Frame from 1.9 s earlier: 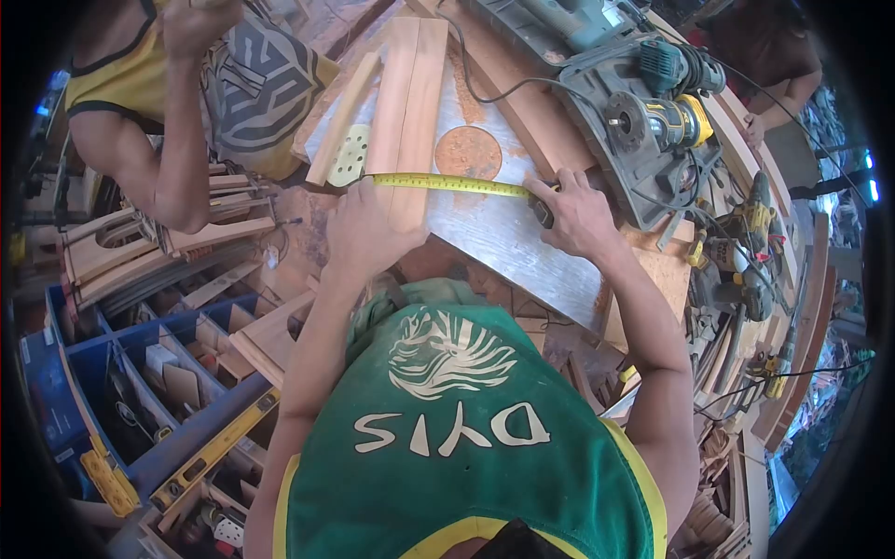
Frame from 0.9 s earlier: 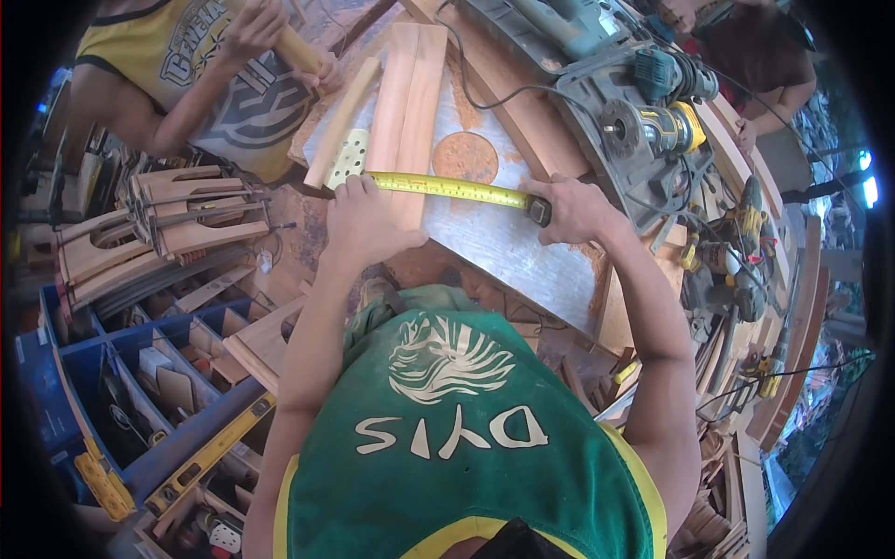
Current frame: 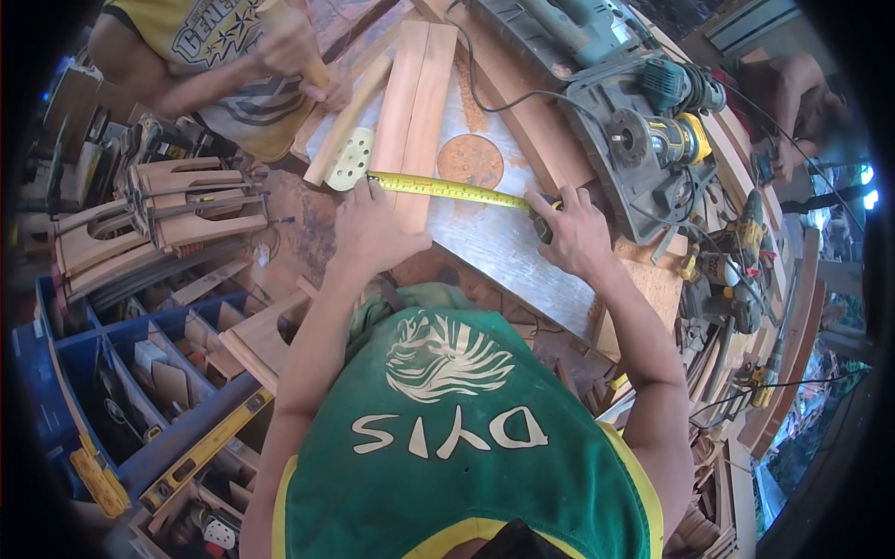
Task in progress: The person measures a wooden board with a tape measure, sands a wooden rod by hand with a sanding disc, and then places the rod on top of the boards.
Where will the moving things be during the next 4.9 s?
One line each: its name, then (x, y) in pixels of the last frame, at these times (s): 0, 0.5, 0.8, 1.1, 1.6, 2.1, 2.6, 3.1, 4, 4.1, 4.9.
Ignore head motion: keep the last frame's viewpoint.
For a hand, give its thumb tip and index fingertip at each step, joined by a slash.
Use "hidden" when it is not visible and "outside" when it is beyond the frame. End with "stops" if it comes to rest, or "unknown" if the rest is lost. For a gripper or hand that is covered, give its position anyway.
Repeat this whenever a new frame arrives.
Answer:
yellow and black tape measure: (543, 219) (543, 223) (543, 221) (547, 221) (579, 234) (575, 242) (576, 244) (575, 245) (576, 243) stops
right hand: (550, 242)/(531, 195) (548, 239)/(531, 198) (547, 239)/(531, 197) (549, 246)/(539, 194) (582, 256)/(569, 208) (579, 262)/(569, 215) (578, 262)/(567, 218) (577, 262)/(566, 219) (574, 264)/(565, 217) (575, 263)/(565, 217) (576, 258)/(565, 209)

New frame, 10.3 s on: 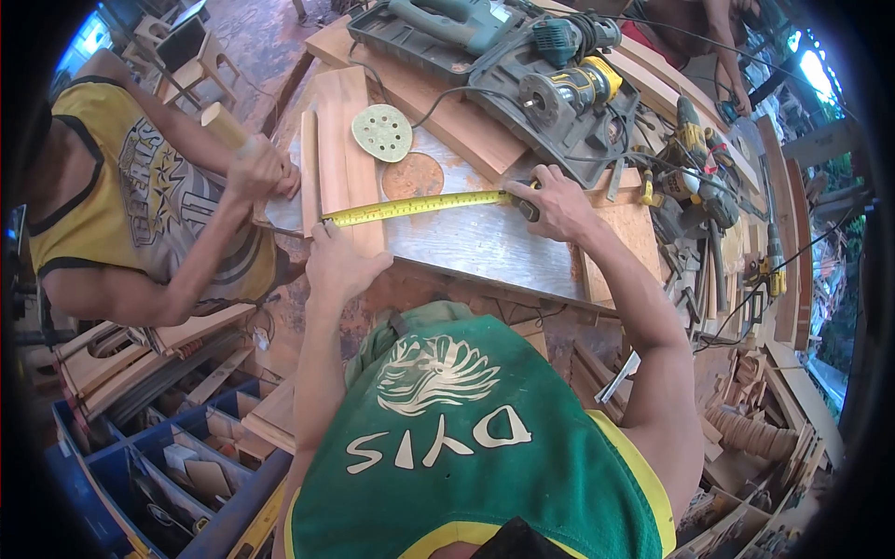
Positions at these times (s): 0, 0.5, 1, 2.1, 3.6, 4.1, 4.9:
yellow and black tape measure: (527, 205) (527, 205) (528, 204) (527, 204) (547, 228) stops
pale green sanding disc with holes: (382, 133) (382, 133) (382, 133) (382, 133) (233, 295) (218, 316) (378, 350)
rounded wooden rod: (309, 173) (309, 173) (309, 173) (309, 173) (309, 173) (296, 167) (382, 362)
left hand: (384, 260)/(328, 226) (382, 260)/(327, 227) (381, 260)/(325, 227) (383, 259)/(329, 228) (210, 309)/(212, 290) (196, 325)/(198, 307) (289, 302)/(418, 297)
right hand: (533, 223)/(505, 185) (535, 224)/(505, 184) (536, 224)/(506, 185) (534, 225)/(506, 184) (301, 332)/(300, 299) (289, 227)/(308, 193) (417, 409)/(371, 406)

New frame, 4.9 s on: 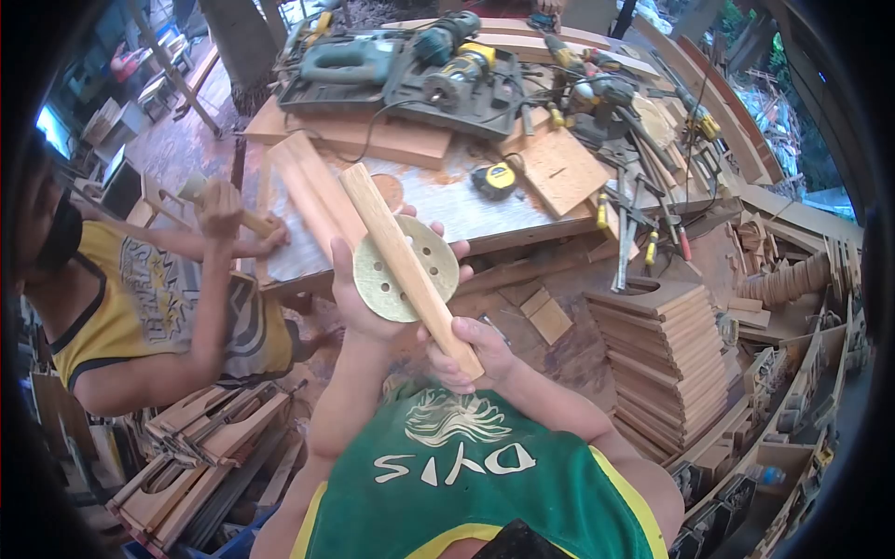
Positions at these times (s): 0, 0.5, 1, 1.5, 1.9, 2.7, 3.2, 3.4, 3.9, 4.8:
pale green sanding disc with holes: (404, 268) (518, 230) (535, 212) (472, 227) (417, 241) (355, 181) (436, 257) (481, 271) (449, 243) (384, 215)
rounded wooden rod: (411, 273) (508, 268) (519, 274) (436, 260) (438, 262) (420, 273) (438, 269) (454, 244) (452, 271) (454, 300)
left hand: (327, 243)/(414, 202) (486, 187)/(491, 198) (474, 163)/(501, 161) (429, 203)/(434, 198) (358, 219)/(447, 174) (374, 192)/(404, 199) (463, 255)/(484, 267) (446, 237)/(466, 247) (448, 247)/(471, 259) (368, 222)/(397, 226)
right hand: (458, 316)/(420, 334) (531, 345)/(531, 334) (558, 355)/(535, 298) (488, 352)/(512, 272) (495, 363)/(451, 322) (486, 362)/(473, 358) (512, 391)/(487, 392) (490, 387)/(479, 379) (489, 397)/(489, 371) (507, 414)/(501, 395)

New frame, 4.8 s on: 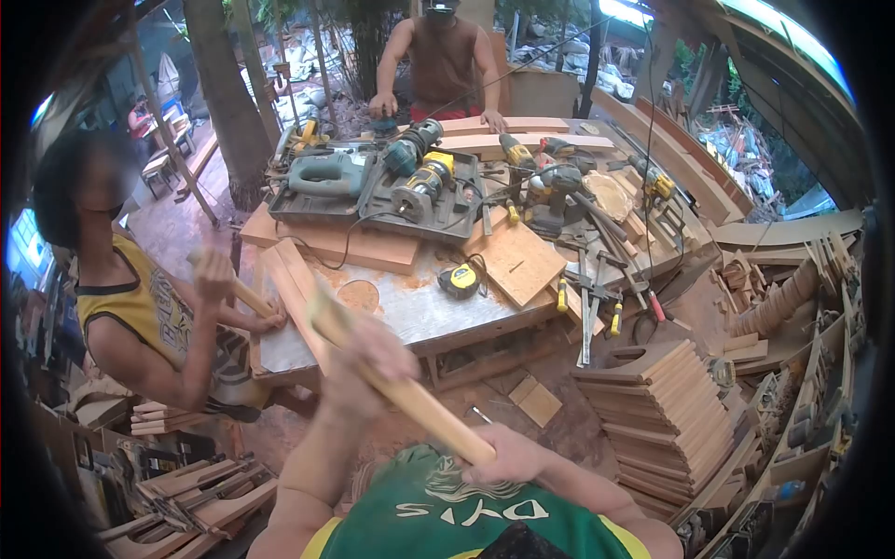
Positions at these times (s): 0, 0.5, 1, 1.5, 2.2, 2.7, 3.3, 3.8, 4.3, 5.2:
pale green sanding disc with holes: (336, 319) (354, 328) (378, 340) (391, 339) (394, 342) (337, 301) (351, 323) (352, 323) (360, 326) (372, 294)
rounded wooden rod: (400, 383) (388, 368) (409, 356) (410, 362) (404, 349) (406, 370) (414, 380) (408, 378) (416, 367) (421, 328)
left hand: (328, 323)/(350, 327) (363, 332)/(377, 335) (319, 338)/(393, 301) (384, 320)/(400, 328) (401, 329)/(402, 320) (332, 286)/(346, 290) (320, 293)/(346, 287) (354, 320)/(364, 310) (391, 310)/(378, 312) (400, 273)/(386, 275)
right hand: (458, 477)/(454, 463) (439, 439)/(452, 411) (467, 432)/(448, 413) (451, 436)/(454, 398) (448, 429)/(443, 421) (463, 441)/(465, 412) (494, 441)/(464, 465) (463, 450)/(452, 434) (464, 411)/(470, 394) (469, 373)/(475, 358)

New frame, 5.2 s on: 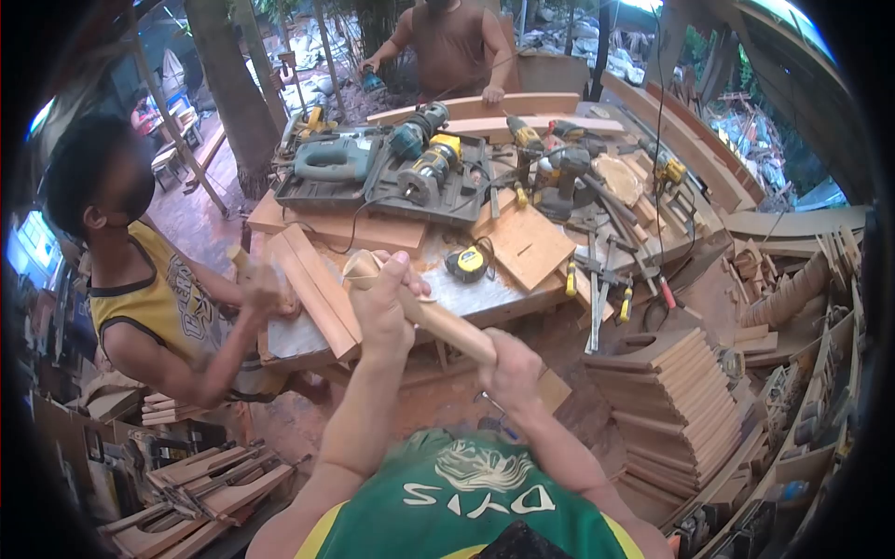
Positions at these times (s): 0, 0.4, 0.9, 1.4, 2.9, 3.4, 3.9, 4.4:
pale green sanding disc with holes: (372, 277) (386, 296) (368, 339) (367, 326) (355, 367) (405, 302) (395, 322) (434, 353)
rounded wooden rod: (424, 312) (426, 353) (419, 390) (417, 384) (400, 408) (430, 323) (417, 341) (418, 314)
left hand: (400, 255)/(387, 258) (408, 313)/(404, 296) (384, 361)/(385, 344) (362, 399)/(369, 371) (350, 438)/(358, 412) (420, 274)/(410, 276) (405, 309)/(394, 295) (451, 328)/(441, 319)
right hand: (473, 358)/(479, 342) (468, 454)/(461, 444) (476, 474)/(467, 464) (462, 473)/(463, 461) (465, 488)/(458, 475) (471, 366)/(478, 354) (448, 434)/(444, 411) (450, 405)/(481, 328)

